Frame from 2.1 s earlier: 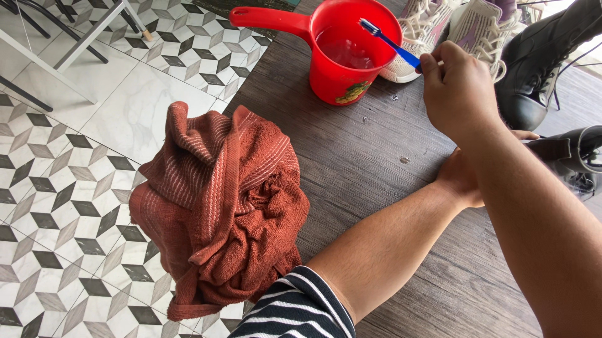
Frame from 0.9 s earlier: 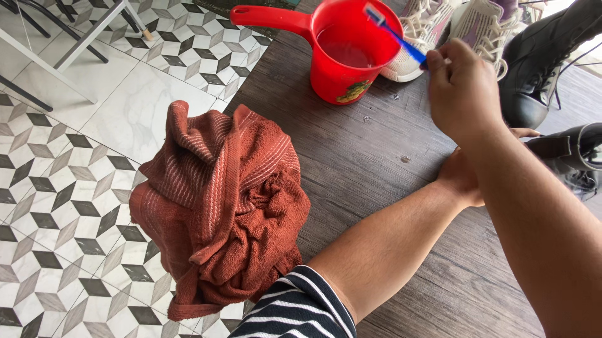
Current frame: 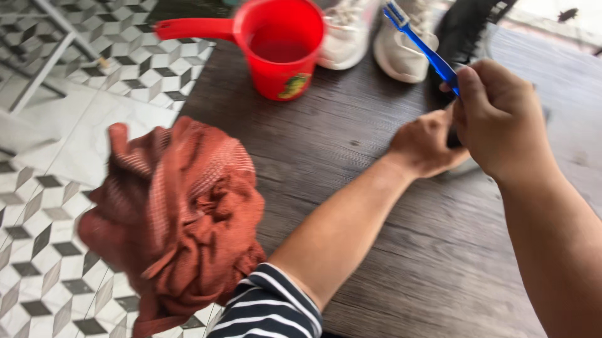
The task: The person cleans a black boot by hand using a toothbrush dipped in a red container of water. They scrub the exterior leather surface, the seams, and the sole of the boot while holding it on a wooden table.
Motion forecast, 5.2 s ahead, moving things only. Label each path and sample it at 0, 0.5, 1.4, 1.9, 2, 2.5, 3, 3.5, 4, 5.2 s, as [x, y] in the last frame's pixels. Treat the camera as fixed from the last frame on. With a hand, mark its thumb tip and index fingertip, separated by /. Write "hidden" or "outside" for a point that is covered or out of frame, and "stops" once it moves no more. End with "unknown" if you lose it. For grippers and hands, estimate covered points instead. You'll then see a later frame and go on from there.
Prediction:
blue toothbrush: [433, 56] [579, 159] [531, 177] [521, 188] [539, 179] [531, 181] [532, 183] [523, 191] [532, 188] [518, 195]
black leather lace-up boot: [461, 143] [505, 124] [502, 125] [507, 126] [507, 126] [492, 123] [491, 125] [519, 136] [514, 135] [493, 127]
left hand: [474, 145]/[466, 109] [494, 121]/[476, 115] [480, 100]/[462, 105] [482, 115]/[470, 115] [481, 115]/[470, 115] [460, 115]/[459, 110] [450, 113]/[457, 111] [483, 135]/[486, 118] [477, 131]/[482, 114] [454, 115]/[453, 106]
right hand: [465, 72]/[449, 92] outside/[581, 186] [550, 193]/[542, 195] [544, 197]/[532, 200] [562, 193]/[550, 195] [555, 194]/[543, 196] [555, 195]/[542, 198] [545, 199]/[536, 204] [552, 200]/[537, 201] [542, 203]/[534, 204]

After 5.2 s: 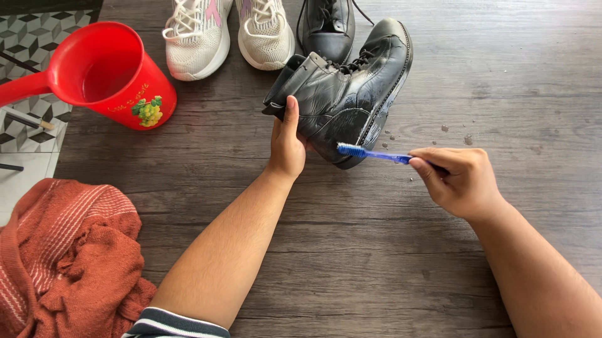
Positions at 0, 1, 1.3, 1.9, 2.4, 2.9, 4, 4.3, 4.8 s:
blue toothbrush: [391, 158] [415, 125] [409, 130] [414, 119] [395, 145] [412, 123] [391, 148] [403, 138] [453, 105]
black leather lace-up boot: [342, 96] [353, 105] [352, 104] [340, 99] [339, 99] [323, 94] [333, 92] [336, 92] [339, 92]
left hand: [288, 98]/[305, 84] [306, 104]/[330, 108] [303, 100]/[330, 97] [278, 86]/[306, 78] [280, 85]/[304, 78] [256, 82]/[283, 73] [248, 87]/[276, 67] [250, 83]/[281, 63] [256, 82]/[284, 59]
right hand: [413, 160]/[409, 163] [435, 135]/[426, 143] [429, 138]/[421, 145] [430, 132]/[428, 139] [413, 152]/[413, 158] [431, 134]/[426, 141] [414, 154]/[406, 159] [426, 147]/[419, 151] [471, 119]/[460, 128]

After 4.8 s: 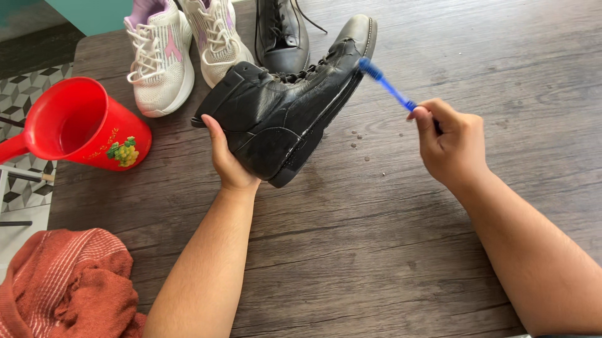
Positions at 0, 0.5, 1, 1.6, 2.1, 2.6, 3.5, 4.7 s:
blue toothbrush: [401, 99] [397, 100] [364, 131] [360, 134] [342, 163] [367, 125] [352, 158] [341, 158]
black leather lace-up boot: [287, 107] [286, 108] [285, 107] [279, 102] [276, 102] [279, 104] [285, 108] [303, 105]
left hand: [204, 112]/[229, 86] [199, 113]/[227, 87] [204, 124]/[233, 95] [200, 125]/[227, 98] [197, 127]/[228, 96] [215, 125]/[236, 102] [227, 122]/[249, 99] [252, 110]/[270, 103]
right hand: [419, 109]/[413, 119] [417, 111]/[411, 121] [385, 140]/[384, 147] [382, 141]/[378, 148] [361, 167]/[359, 166] [388, 134]/[385, 140] [371, 159]/[374, 166] [362, 154]/[366, 161]

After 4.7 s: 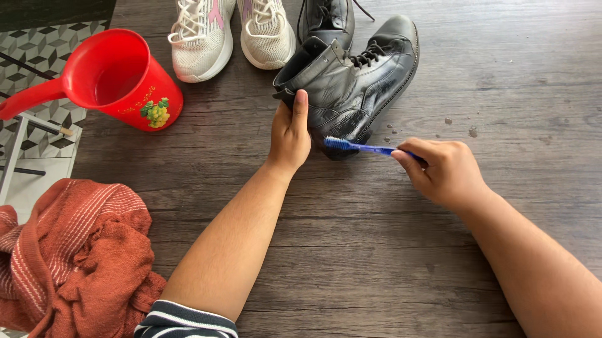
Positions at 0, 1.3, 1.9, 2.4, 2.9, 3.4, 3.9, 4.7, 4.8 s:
blue toothbrush: [376, 149] [393, 119] [392, 116] [378, 138] [389, 135] [425, 113] [382, 123] [382, 102] [397, 77]
black leather lace-up boot: [350, 89] [365, 112] [360, 111] [356, 107] [351, 106] [348, 109] [342, 110] stops
left hand: [299, 86]/[315, 82] [292, 82]/[331, 83] [279, 83]/[312, 80] [275, 86]/[306, 81] [277, 84]/[301, 71] [280, 75]/[281, 102] [278, 80]/[279, 110] [279, 77]/[305, 94] [279, 78]/[283, 107]
right hand: [399, 149]/[402, 156] [414, 131]/[424, 142] [411, 135]/[423, 147] [402, 148]/[414, 161] [410, 145]/[426, 160] [446, 120]/[447, 126] [411, 122]/[403, 121] [407, 97]/[406, 99] [425, 79]/[421, 79]

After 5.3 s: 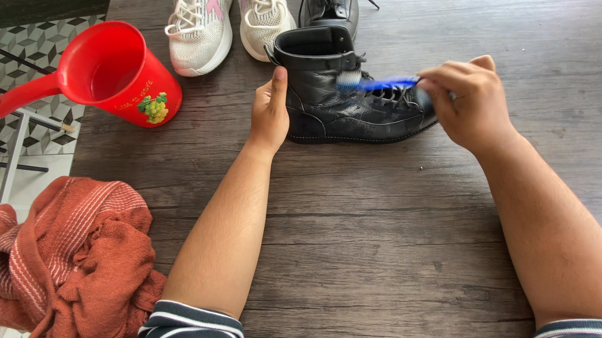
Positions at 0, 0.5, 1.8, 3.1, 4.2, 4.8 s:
blue toothbrush: [395, 84] [392, 84] [377, 88] [391, 71] [304, 31] [127, 48]
black leather lace-up boot: [348, 100] [350, 100] [345, 100] [348, 100] [329, 104] [304, 138]
left hand: [280, 70]/[296, 98] [281, 72]/[297, 97] [281, 69]/[308, 89] [280, 68]/[313, 76] [290, 86]/[287, 111] [279, 103]/[311, 103]
right hand: [423, 79]/[418, 84] [422, 81]/[416, 86] [402, 87]/[400, 89] [420, 72]/[420, 77] [342, 44]/[339, 58] [131, 31]/[150, 32]

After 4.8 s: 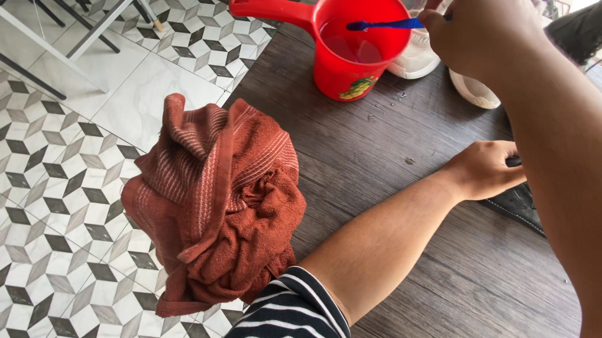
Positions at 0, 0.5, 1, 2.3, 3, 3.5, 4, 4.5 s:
blue toothbrush: [399, 23] [395, 20] [415, 40] [424, 35] [601, 89] outside outside outside
black leather lace-up boot: [517, 202] [510, 202] [505, 198] [596, 163] [567, 199] [588, 193] [595, 197] [591, 198]
left hand: [541, 166]/[529, 171] [534, 169]/[509, 175] [519, 166]/[502, 170] [518, 161]/[494, 166] [582, 164]/[548, 177] [571, 142]/[553, 157] [578, 144]/[561, 161] [572, 151]/[556, 167]
right hand: [424, 14]/[434, 24] [423, 9]/[438, 24] [443, 40]/[446, 58] [452, 40]/[456, 60] outside outside outside outside

